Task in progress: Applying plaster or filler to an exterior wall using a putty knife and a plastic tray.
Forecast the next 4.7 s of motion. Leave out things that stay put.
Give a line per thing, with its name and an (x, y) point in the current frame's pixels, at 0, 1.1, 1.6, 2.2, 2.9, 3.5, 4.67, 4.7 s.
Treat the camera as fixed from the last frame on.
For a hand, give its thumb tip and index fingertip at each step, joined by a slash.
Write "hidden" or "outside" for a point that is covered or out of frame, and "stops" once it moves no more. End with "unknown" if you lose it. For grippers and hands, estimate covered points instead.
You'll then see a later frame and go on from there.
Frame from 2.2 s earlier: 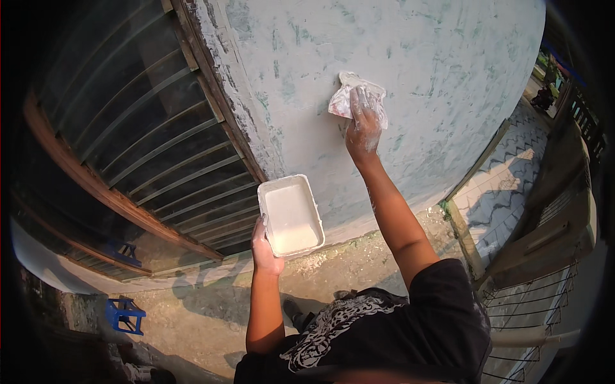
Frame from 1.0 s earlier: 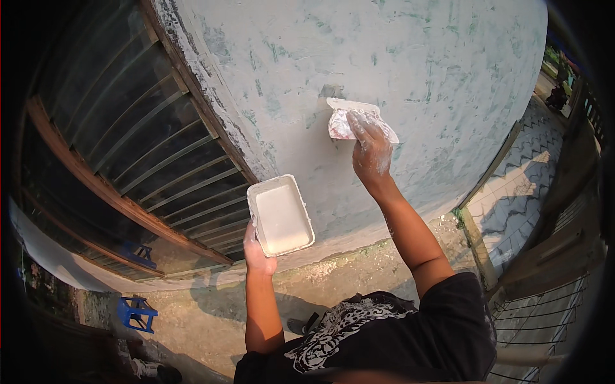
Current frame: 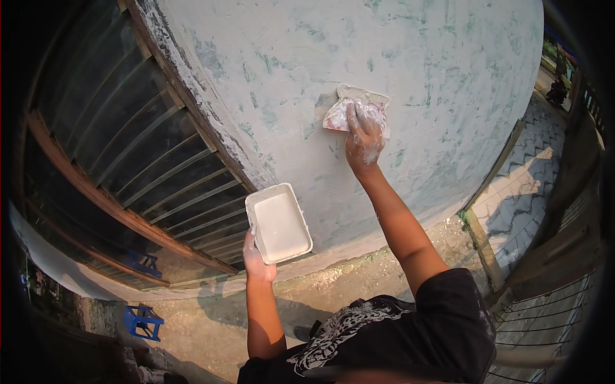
white rectangular plastic tray: (279, 224) (279, 219) (292, 216) (345, 204) (349, 202) (347, 215) (333, 226) (332, 226)
plaster-covered putty scraper: (357, 109) (359, 139) (352, 148) (389, 183) (380, 215) (371, 199) (354, 217) (348, 219)
left hand: (252, 227)/(264, 217) (254, 222)/(266, 214) (267, 217)/(278, 210) (315, 202)/(329, 195) (323, 202)/(332, 196) (322, 213)/(330, 207) (307, 225)/(322, 218) (306, 224)/(320, 218)
right hand: (361, 132)/(351, 107) (370, 155)/(360, 139) (361, 164)/(357, 149) (395, 170)/(369, 168) (372, 195)/(359, 194) (372, 196)/(358, 193) (371, 211)/(366, 207) (368, 216)/(361, 211)

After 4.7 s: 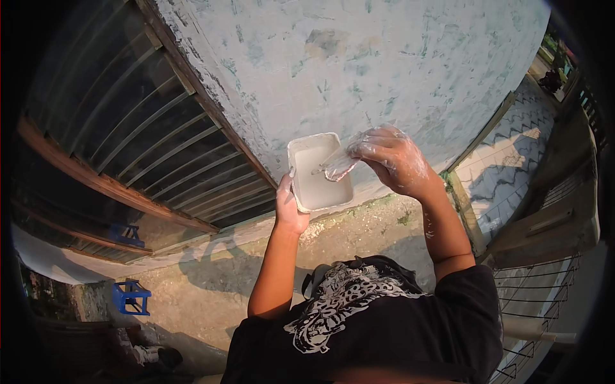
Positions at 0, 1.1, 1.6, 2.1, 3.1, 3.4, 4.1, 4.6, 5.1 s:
white rectangular plastic tray: (320, 173) (340, 174) (348, 163) (348, 152) (305, 178) (296, 178) (327, 171) (380, 147) (424, 125)
plaster-covered putty scraper: (341, 161) (331, 156) (383, 180) (415, 151) (367, 119) (405, 121) (383, 121) (451, 118) (455, 122)
left hand: (292, 171)/(307, 164) (317, 163)/(325, 155) (329, 157)/(339, 156) (326, 146)/(339, 143) (280, 171)/(293, 168) (271, 175)/(284, 169) (302, 163)/(317, 160) (359, 138)/(370, 137) (409, 114)/(417, 115)
right hand: (362, 158)/(356, 152) (335, 139)/(339, 134) (391, 164)/(391, 160) (422, 148)/(418, 141) (365, 132)/(372, 125) (392, 130)/(394, 129) (386, 133)/(392, 128) (449, 119)/(451, 118) (464, 120)/(455, 115)

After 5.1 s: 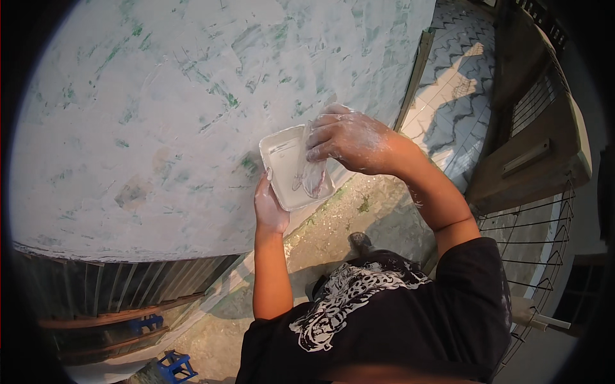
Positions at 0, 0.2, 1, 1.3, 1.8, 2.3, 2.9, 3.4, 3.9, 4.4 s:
white rectangular plastic tray: (295, 168) (308, 164) (312, 146) (284, 164) (259, 172) (263, 174) (262, 177) (262, 177) (261, 177) (262, 172)
plaster-covered putty scraper: (315, 168) (328, 176) (352, 127) (366, 62) (350, 58) (335, 62) (305, 107) (314, 123) (308, 114) (308, 105)
left hand: (268, 170)/(283, 159) (281, 164)/(298, 155) (284, 150)/(300, 138) (256, 171)/(268, 157) (230, 182)/(241, 169) (234, 182)/(245, 168) (235, 184)/(246, 171) unknown
right hand: (328, 156)/(314, 155) (335, 169)/(324, 170) (352, 116)/(344, 114) (360, 72)/(358, 69) (347, 86)/(345, 60) (343, 90)/(338, 66) (313, 117)/(302, 95) (322, 133)/(312, 114) (318, 125)/(307, 102) (320, 117)/(309, 96)

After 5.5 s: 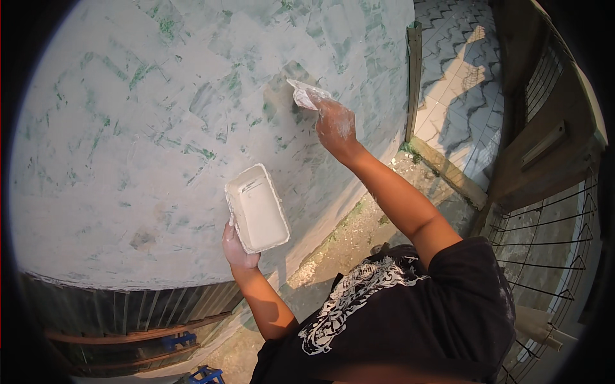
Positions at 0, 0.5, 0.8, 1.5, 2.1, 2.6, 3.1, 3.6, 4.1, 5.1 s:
white rectangular plastic tray: (257, 208) (266, 204) (265, 209) (259, 213) (308, 169) (332, 173) (331, 166) (325, 145) (286, 194) (298, 168)
plaster-covered putty scraper: (307, 95) (306, 102) (312, 79) (333, 74) (315, 171) (334, 190) (363, 141) (383, 85) (334, 123) (350, 108)
left hand: (230, 217)/(243, 203) (237, 212)/(252, 197) (236, 218)/(249, 205) (234, 220)/(247, 208) (280, 167)/(299, 159) (307, 161)/(332, 159) (306, 159)/(325, 152) (297, 147)/(311, 138) (262, 201)/(272, 191) (274, 173)/(284, 164)
right hand: (318, 118)/(307, 100) (316, 123)/(307, 106) (323, 101)/(314, 80) (333, 92)/(329, 75) (330, 156)/(311, 153) (347, 180)/(334, 179) (364, 139)/(363, 136) (385, 85)/(381, 82) (344, 134)/(330, 112) (361, 115)/(349, 94)

